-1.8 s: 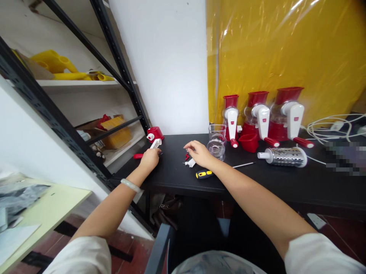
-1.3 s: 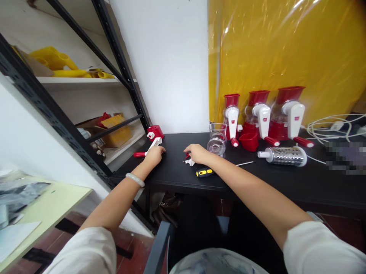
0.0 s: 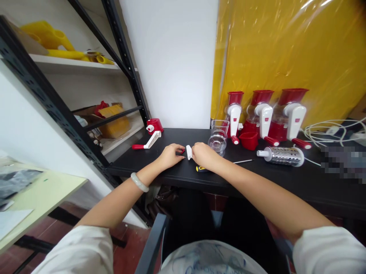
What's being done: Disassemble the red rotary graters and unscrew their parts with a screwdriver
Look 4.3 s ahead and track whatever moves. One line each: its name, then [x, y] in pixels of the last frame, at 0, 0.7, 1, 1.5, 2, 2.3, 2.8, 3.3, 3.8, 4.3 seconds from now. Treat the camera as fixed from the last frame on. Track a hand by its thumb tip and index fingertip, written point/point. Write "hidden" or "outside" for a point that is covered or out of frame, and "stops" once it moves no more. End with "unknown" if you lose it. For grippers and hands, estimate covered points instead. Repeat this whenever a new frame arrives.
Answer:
flat white handle cover: [189, 152] [173, 138] [168, 144] [172, 142] stops
clear plastic grater housing: [219, 135] [219, 135] [219, 135] [216, 139] [217, 134] [207, 129] [208, 128] [195, 129] [194, 128] [191, 126]
small silver screw: hidden hidden hidden hidden hidden hidden hidden [215, 141] [207, 145] [200, 149]
left hand: [184, 158]/[186, 149] [182, 153]/[182, 151] [166, 149]/[167, 142] [175, 147]/[170, 148] [224, 146]/[207, 126] [214, 139]/[202, 126] [217, 136]/[203, 125] [193, 119]/[199, 127] [186, 118]/[196, 123] [182, 117]/[193, 122]
right hand: [194, 154]/[194, 156] [179, 135]/[177, 137] [175, 138]/[173, 141] [212, 122]/[205, 122] [227, 127]/[221, 118] [227, 128]/[219, 117] [223, 136]/[216, 125] [219, 141]/[214, 132] [215, 145]/[212, 147] [204, 149]/[202, 151]

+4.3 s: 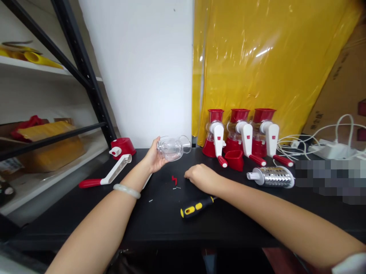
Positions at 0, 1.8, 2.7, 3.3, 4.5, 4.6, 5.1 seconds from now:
clear plastic grater housing: [172, 148] [173, 142] [176, 142] [176, 142] [156, 138] stops
black and yellow screwdriver: [197, 207] [298, 202] [243, 188] [243, 188] [220, 149] [219, 150] [221, 147]
left hand: [161, 138]/[174, 143] [159, 138]/[176, 142] [171, 140]/[177, 140] [172, 141]/[178, 140] [158, 138]/[160, 138] stops
right hand: [190, 177]/[187, 180] [285, 201]/[301, 205] [242, 190]/[239, 181] [241, 188]/[238, 180] [220, 146]/[222, 140] [223, 143]/[221, 144] [226, 142]/[224, 143]

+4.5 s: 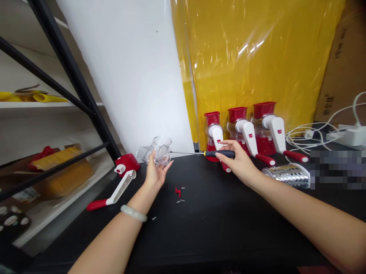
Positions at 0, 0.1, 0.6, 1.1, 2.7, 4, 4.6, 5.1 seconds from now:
clear plastic grater housing: [157, 151] [157, 152] [158, 152] [158, 152] [177, 156] [170, 159] [156, 144] [148, 150]
black and yellow screwdriver: [220, 155] [218, 156] [220, 153] [219, 155] [236, 154] [253, 205] stops
left hand: [157, 152]/[159, 151] [157, 152]/[159, 151] [158, 153]/[161, 151] [157, 152]/[160, 150] [181, 159]/[174, 159] [164, 150]/[174, 160] [154, 155]/[148, 133] [152, 151]/[138, 149]
right hand: [218, 152]/[221, 144] [221, 148]/[220, 148] [224, 147]/[223, 147] [225, 146]/[223, 148] [236, 148]/[237, 150] [196, 175]/[178, 154] [169, 149]/[160, 137] [182, 181]/[169, 169]

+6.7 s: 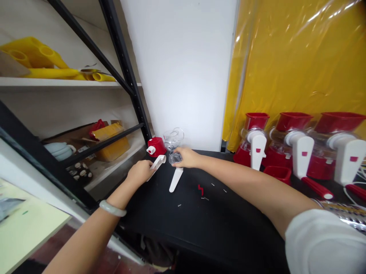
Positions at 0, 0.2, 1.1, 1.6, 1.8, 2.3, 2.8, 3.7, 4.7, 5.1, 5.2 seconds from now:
flat white handle cover: [176, 180] [176, 180] [163, 164] [163, 161] [162, 162] [162, 166] [161, 170] stops
red food pusher: [277, 174] [277, 174] [277, 174] [277, 174] [277, 174] [277, 174] [277, 174] [277, 174] [275, 175] [274, 149] [253, 152]
small silver screw: [225, 191] [225, 191] [225, 191] [225, 191] [225, 191] [216, 189] hidden hidden hidden hidden hidden
left hand: [156, 169]/[155, 168] [157, 169]/[154, 167] [163, 174]/[168, 173] [171, 173]/[171, 168] [177, 171]/[180, 163] [175, 168]/[180, 163] [200, 190]/[205, 185] [201, 189]/[200, 180] [263, 143]/[245, 124] [251, 136]/[248, 129] [262, 166]/[253, 134]
right hand: [174, 166]/[174, 153] [167, 170]/[168, 157] [175, 168]/[177, 156] [197, 161]/[196, 161] [219, 184]/[217, 181] [221, 189]/[215, 185] [211, 191]/[203, 186] [215, 185]/[208, 181] [285, 177]/[286, 180] [288, 151]/[288, 151] [262, 152]/[263, 153]

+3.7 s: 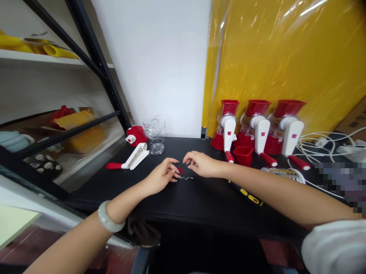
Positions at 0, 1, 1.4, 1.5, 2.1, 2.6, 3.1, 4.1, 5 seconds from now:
red food pusher: [244, 155] [242, 154] [237, 129] [222, 132] [183, 137] [203, 138] [203, 138] hidden [205, 135]
red rotary grater: [226, 128] [226, 128] [226, 128] [226, 128] [226, 128] [223, 129] [224, 130] [221, 126] [167, 122]
red food pusher: [229, 107] [229, 107] [229, 107] [229, 107] [229, 107] [227, 105] [231, 105] [226, 97] [162, 93]
left hand: [177, 170]/[178, 164] [232, 128]/[218, 112] [218, 120]/[217, 114] [224, 143]/[220, 118] [187, 140]/[183, 130] [208, 139]/[203, 129] [206, 140]/[201, 126] [227, 126]/[213, 112] [161, 124]/[151, 106]
right hand: [191, 166]/[184, 164] [246, 155]/[247, 157] [243, 130]/[244, 130] [225, 132]/[226, 134] [218, 109]/[217, 104] [220, 111]/[233, 93] [222, 110]/[234, 98] [217, 99]/[234, 85] [275, 184]/[258, 166]

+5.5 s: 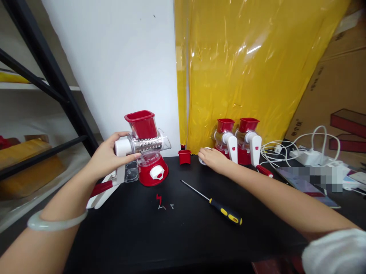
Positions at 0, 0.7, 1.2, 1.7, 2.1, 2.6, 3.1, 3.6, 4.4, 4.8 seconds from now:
black and yellow screwdriver: [225, 212] [225, 212] [239, 211] [269, 202] [276, 209] [286, 220] stops
red rotary grater: [148, 149] [160, 142] [170, 146] [183, 159] [182, 160] [161, 144] [162, 147] stops
metal grater drum: [207, 156] [194, 152] [191, 145] [191, 145] [191, 145] [191, 145] [191, 145] [191, 145] [191, 145] hidden
red food pusher: [141, 124] [163, 121] [170, 126] [187, 139] [184, 139] [186, 142] [185, 164] [186, 168] [183, 162] [184, 160]
left hand: [141, 154]/[133, 136] [158, 147]/[153, 130] [165, 152]/[162, 135] [179, 163]/[177, 145] [177, 165]/[177, 146] [157, 148]/[152, 135] [159, 151]/[155, 139] stops
right hand: [205, 158]/[200, 157] [202, 160]/[194, 154] [238, 211]/[240, 212] [257, 191]/[262, 191] [184, 139]/[185, 141] [187, 140]/[191, 141] [189, 166]/[186, 165] [192, 163]/[189, 165] [192, 162]/[189, 162] [187, 172]/[188, 160]

